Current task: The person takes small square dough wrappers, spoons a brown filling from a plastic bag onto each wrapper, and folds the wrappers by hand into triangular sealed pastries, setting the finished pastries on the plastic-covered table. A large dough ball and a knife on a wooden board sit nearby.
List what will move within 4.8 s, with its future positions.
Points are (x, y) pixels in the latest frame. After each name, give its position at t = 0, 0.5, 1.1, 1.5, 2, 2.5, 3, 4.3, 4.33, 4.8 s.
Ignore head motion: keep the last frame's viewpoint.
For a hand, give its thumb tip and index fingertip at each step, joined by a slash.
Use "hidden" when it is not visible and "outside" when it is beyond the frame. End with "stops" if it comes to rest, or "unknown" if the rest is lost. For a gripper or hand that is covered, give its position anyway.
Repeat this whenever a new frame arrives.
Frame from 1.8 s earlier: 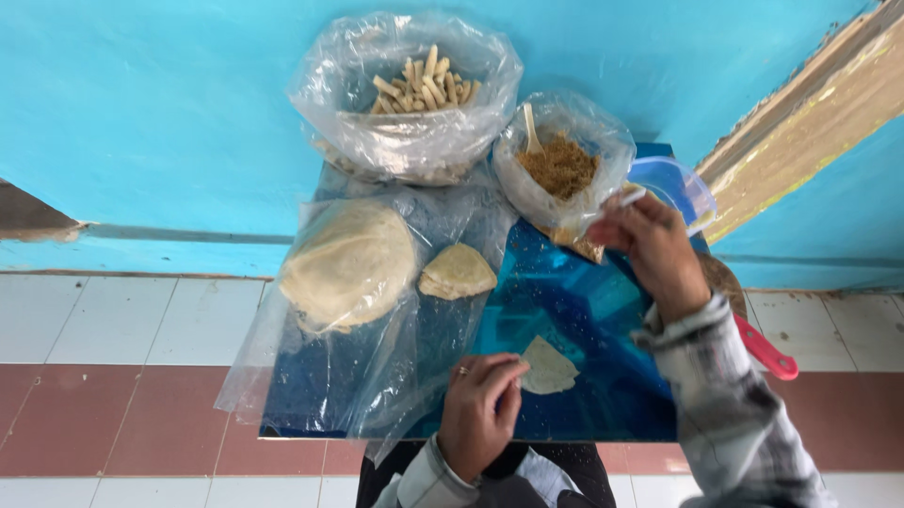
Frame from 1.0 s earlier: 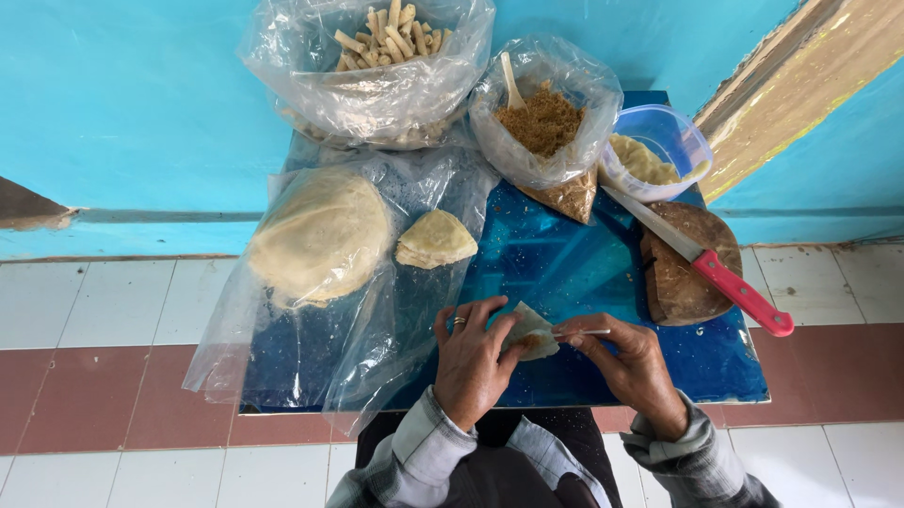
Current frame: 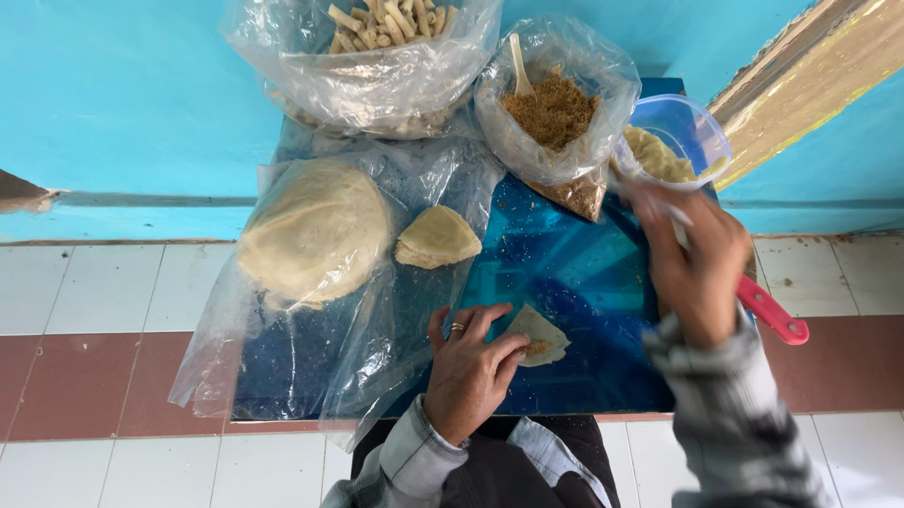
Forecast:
triangular dough wrapper: (538, 339) (534, 338) (532, 337) (533, 338) (528, 339) (529, 334) (531, 327) (527, 318) stops
left hand: (523, 357)/(525, 346) (502, 357)/(503, 341) (504, 346)/(497, 346) (510, 348)/(497, 345) (519, 356)/(508, 327) (517, 370)/(525, 350) (512, 351)/(522, 336) (517, 323)/(514, 321) stops
right hand: (648, 208)/(640, 195) (598, 270)/(599, 250) (555, 344)/(567, 336) (558, 348)/(568, 327) (552, 354)/(560, 330) (544, 358)/(541, 343) (537, 364)/(535, 341) (534, 339)/(535, 330) (534, 336)/(535, 327) (535, 332)/(529, 321)

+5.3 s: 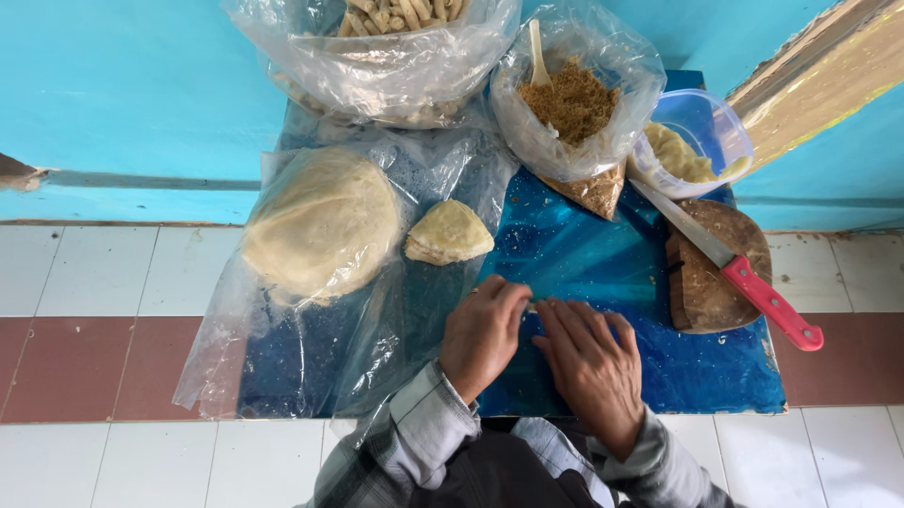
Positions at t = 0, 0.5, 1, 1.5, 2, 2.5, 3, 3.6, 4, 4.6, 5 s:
triangular dough wrapper: hidden hidden (443, 229) (456, 208) (516, 324) (530, 340) stops
left hand: (522, 301)/(525, 295) (481, 274)/(484, 260) (435, 270)/(421, 244) (465, 290)/(460, 247) (478, 303)/(484, 275) (510, 372)/(510, 345) (510, 374)/(511, 347) stops
right hand: (540, 338)/(545, 302) (555, 109)/(546, 85) (460, 244)/(457, 226) (470, 186)/(471, 186) (557, 340)/(536, 320) (664, 183)/(680, 160) (671, 202)/(687, 178) (672, 217)/(683, 182) (669, 196)/(668, 170) (677, 217)/(659, 185) (586, 338)/(547, 306)

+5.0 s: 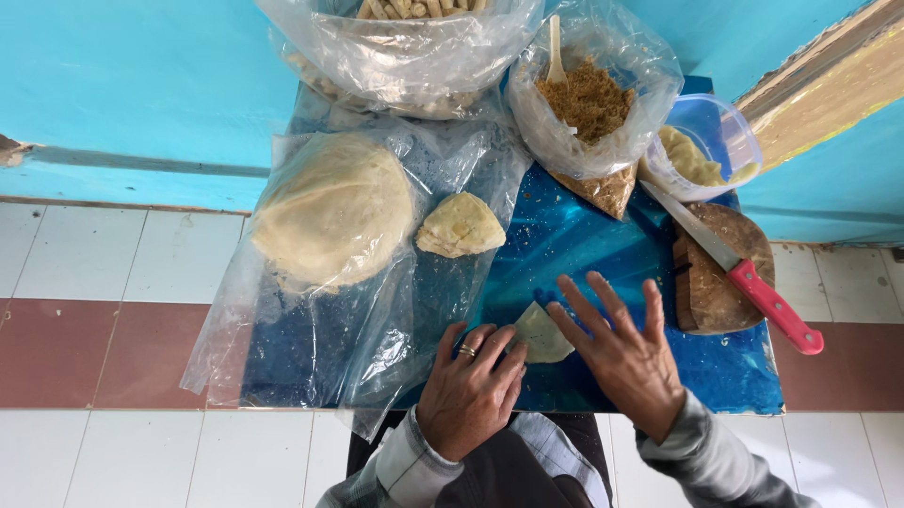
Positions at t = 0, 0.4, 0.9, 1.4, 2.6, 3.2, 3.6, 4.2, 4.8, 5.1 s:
small white plastic spoon: (572, 131) (572, 131) (572, 131) (572, 131) hidden (582, 126) (608, 103) (567, 301) (557, 341) (562, 345)
left hand: (521, 374)/(521, 345) (521, 372)/(522, 347) (523, 373)/(521, 346) (522, 374)/(520, 347) (519, 373)/(518, 351) (502, 354)/(497, 335) (506, 351)/(494, 337) (525, 356)/(514, 319) (535, 355)/(528, 304) (521, 356)/(516, 313)
right hand: (592, 336)/(554, 304) (589, 324)/(554, 315) (588, 352)/(537, 324) (596, 353)/(553, 330) (562, 139)/(564, 127) (604, 111)/(589, 114) (634, 99)/(627, 95) (605, 302)/(593, 295) (594, 356)/(580, 337) (609, 361)/(590, 339)

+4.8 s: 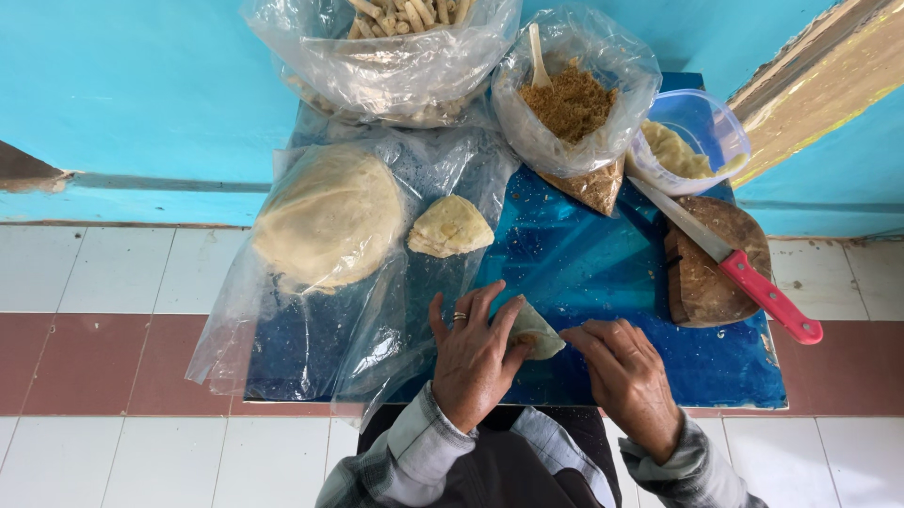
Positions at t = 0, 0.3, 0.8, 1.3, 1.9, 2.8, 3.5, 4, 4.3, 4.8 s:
small white plastic spoon: (551, 337) (557, 341) (612, 97) (563, 92) stops
left hand: (529, 351)/(518, 301) (514, 351)/(506, 309) (501, 352)/(486, 335) (498, 342)/(489, 342) (511, 341)/(507, 318) (508, 349)/(526, 324) (514, 322)/(516, 303) (506, 327)/(506, 323) (513, 342)/(511, 330) (507, 319)/(508, 319)
right hand: (585, 349)/(569, 331) (600, 355)/(579, 333) (649, 130)/(624, 102) (556, 350)/(574, 335) (548, 348)/(561, 334) (534, 362)/(536, 337) (532, 352)/(531, 335) (534, 334)/(536, 326) (530, 339)/(529, 326) (528, 340)/(530, 328)

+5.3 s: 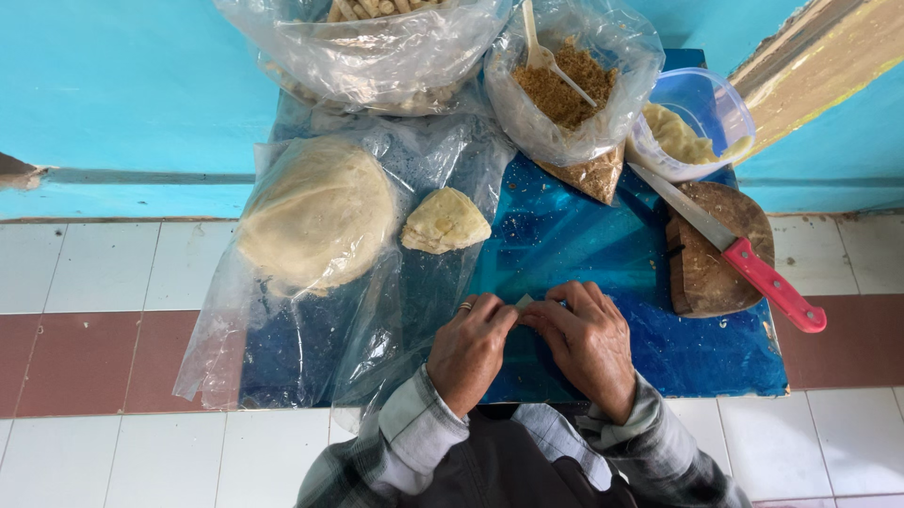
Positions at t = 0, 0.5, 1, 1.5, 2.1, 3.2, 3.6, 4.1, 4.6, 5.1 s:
triangular dough wrapper: (524, 308) (528, 304) (521, 278) hidden hidden hidden hidden hidden hidden hidden
torn squarish dough wrapper: hidden hidden hidden hidden (457, 209) (450, 214) (448, 214) (469, 176) (552, 272) (532, 332)
left hand: (508, 325)/(512, 315) (508, 319)/(518, 304) (473, 276)/(482, 258) (446, 275)/(447, 250) (452, 284)/(450, 240) (452, 283)/(457, 239) (449, 281)/(447, 239) (450, 277)/(444, 234) (520, 291)/(507, 248) (496, 358)/(509, 344)
right hand: (530, 321)/(530, 309) (542, 320)/(539, 298) (528, 293)/(521, 259) (446, 182)/(439, 165) (456, 202)/(461, 196) (457, 222)/(453, 212) (449, 225)/(449, 212) (477, 168)/(473, 172) (569, 276)/(553, 272) (575, 365)/(554, 336)

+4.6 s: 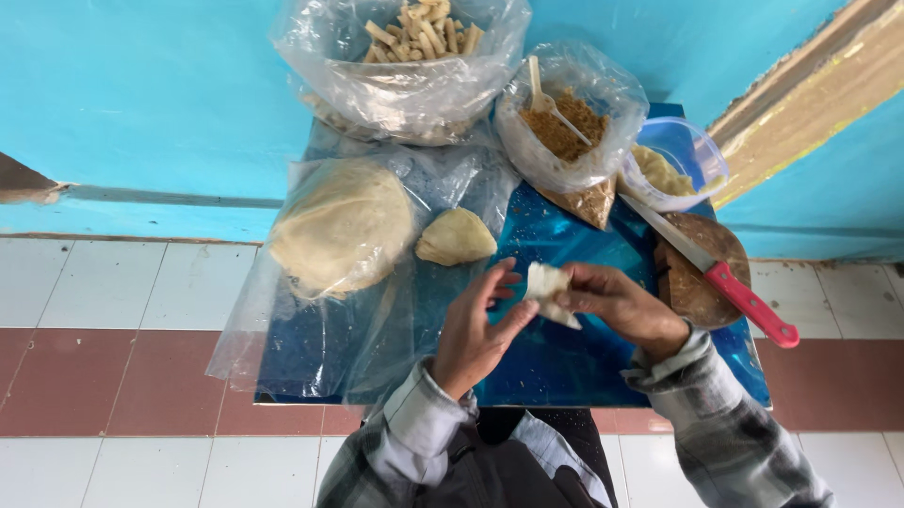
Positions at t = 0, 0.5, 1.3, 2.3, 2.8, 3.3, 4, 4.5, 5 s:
small white plastic spoon: (559, 117) (559, 117) (559, 117) (559, 117) (559, 117) (556, 114) (563, 115) (580, 126) (580, 133)
torn squarish dough wrapper: (551, 292) (533, 346) (541, 348) (535, 349) stops
left hand: (524, 301)/(513, 262) (499, 368)/(512, 354) (525, 386)/(529, 362) (522, 387)/(535, 360) (513, 384)/(533, 358) (517, 386)/(525, 359) (519, 391)/(520, 362) (515, 382)/(516, 362) (513, 379)/(513, 364)
right hand: (568, 293)/(553, 290) (574, 375)/(555, 346) (575, 398)/(546, 358) (576, 354)/(557, 336) (678, 201)/(660, 195) (569, 135)/(576, 133) (591, 123)/(594, 122) (592, 123)/(593, 129) (605, 133)/(598, 146)

